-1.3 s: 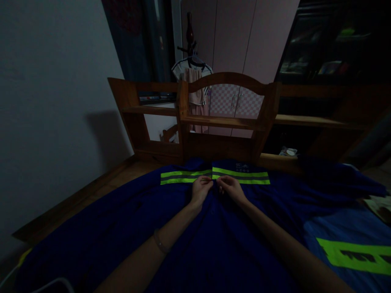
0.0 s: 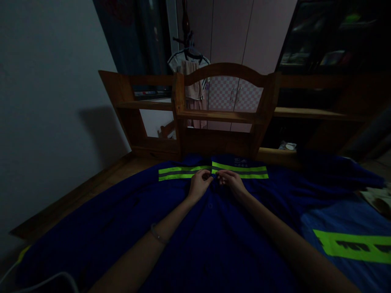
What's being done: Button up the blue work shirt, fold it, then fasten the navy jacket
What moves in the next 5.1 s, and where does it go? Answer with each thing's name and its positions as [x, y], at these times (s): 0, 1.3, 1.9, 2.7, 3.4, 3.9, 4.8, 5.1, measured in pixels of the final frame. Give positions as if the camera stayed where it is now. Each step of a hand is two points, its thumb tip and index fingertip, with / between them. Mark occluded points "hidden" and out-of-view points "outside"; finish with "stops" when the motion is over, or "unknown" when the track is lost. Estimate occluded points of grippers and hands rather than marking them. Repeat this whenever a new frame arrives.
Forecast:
blue work shirt with reflective stripes: [211, 218] [208, 223] [208, 225] [210, 223] [212, 226] stops
left hand: [212, 177]/[212, 175] [206, 205]/[205, 205] [206, 210]/[206, 206] [205, 209]/[210, 206] [213, 201]/[217, 196] [216, 206]/[214, 199] [214, 201]/[210, 203] [215, 204]/[210, 203]
right hand: [221, 173]/[218, 173] [221, 212]/[212, 208] [220, 212]/[213, 211] [221, 205]/[216, 201] [223, 206]/[217, 199] [222, 204]/[219, 202] [220, 201]/[219, 201] [219, 202]/[219, 201]

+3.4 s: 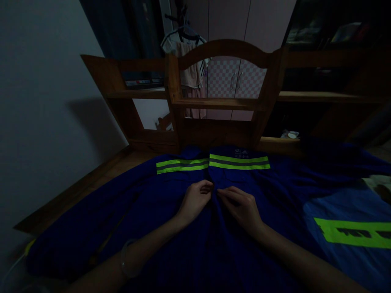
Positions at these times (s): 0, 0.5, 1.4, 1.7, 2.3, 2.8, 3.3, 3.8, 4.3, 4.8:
left hand: [213, 191]/[217, 187] [216, 197]/[214, 190] [214, 192]/[210, 194] [215, 194]/[209, 194] [214, 192]/[211, 185] [216, 191]/[214, 186] [217, 195]/[217, 188] stops
right hand: [223, 196]/[217, 190] [222, 194]/[219, 193] [219, 192]/[219, 191] [219, 192]/[219, 191] [222, 194]/[222, 193] [221, 196]/[218, 194] [219, 197]/[218, 199] [222, 192]/[223, 194] stops

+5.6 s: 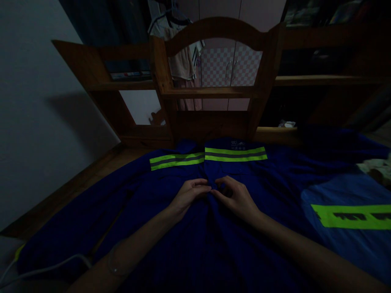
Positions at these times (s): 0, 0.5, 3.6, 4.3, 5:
blue work shirt with reflective stripes: [210, 210] [210, 210] outside [202, 235] [213, 238]
left hand: [212, 187]/[213, 185] [213, 186]/[211, 184] outside [220, 243]/[213, 218] [226, 277]/[225, 234]

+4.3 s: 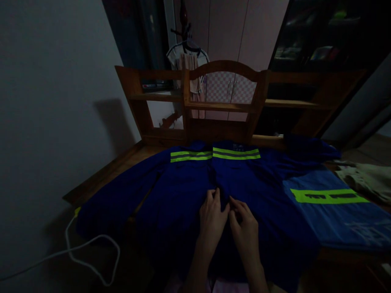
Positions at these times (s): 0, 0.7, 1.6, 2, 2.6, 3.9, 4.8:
blue work shirt with reflective stripes: [215, 197] [223, 195] stops
left hand: [227, 203]/[221, 189] [232, 214]/[232, 190] [233, 216]/[233, 197] [231, 210]/[227, 192] [221, 208]/[224, 207] [230, 205]/[225, 205] [230, 204]/[222, 198]
right hand: [233, 209]/[230, 198] [239, 210]/[236, 196] [242, 217]/[235, 208] [244, 212]/[238, 200] [236, 212]/[230, 207] [235, 208]/[236, 208] [238, 206]/[238, 207]

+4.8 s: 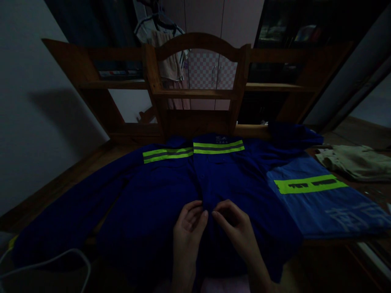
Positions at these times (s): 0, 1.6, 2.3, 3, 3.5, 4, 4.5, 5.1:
blue work shirt with reflective stripes: [203, 199] [200, 204] [204, 187] [205, 190] stops
left hand: [206, 212]/[199, 203] [132, 198]/[120, 194] [132, 137]/[131, 141] [208, 253]/[208, 204] [171, 217]/[183, 207] [197, 245]/[207, 225] [200, 198]/[206, 188] [204, 197]/[208, 195]
right hand: [215, 213]/[216, 214] [271, 187]/[272, 182] [279, 125]/[281, 125] [222, 245]/[210, 219] [228, 235]/[217, 226] [259, 234]/[253, 232] [221, 203]/[214, 201] [217, 202]/[211, 196]

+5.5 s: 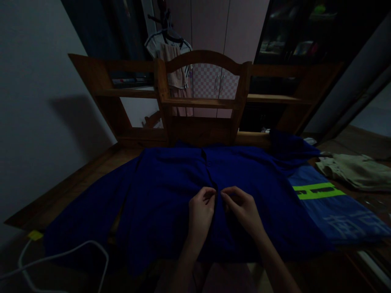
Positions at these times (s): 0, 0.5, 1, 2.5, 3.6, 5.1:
left hand: [215, 195]/[218, 193] [215, 194]/[212, 194] [213, 196]/[209, 194] [213, 196]/[213, 195] [226, 225]/[229, 225] [217, 231]/[226, 231]
right hand: [225, 194]/[223, 195] [219, 199]/[220, 197] [222, 197]/[222, 196] [229, 219]/[226, 220] [227, 247]/[222, 230] [240, 244]/[231, 231]

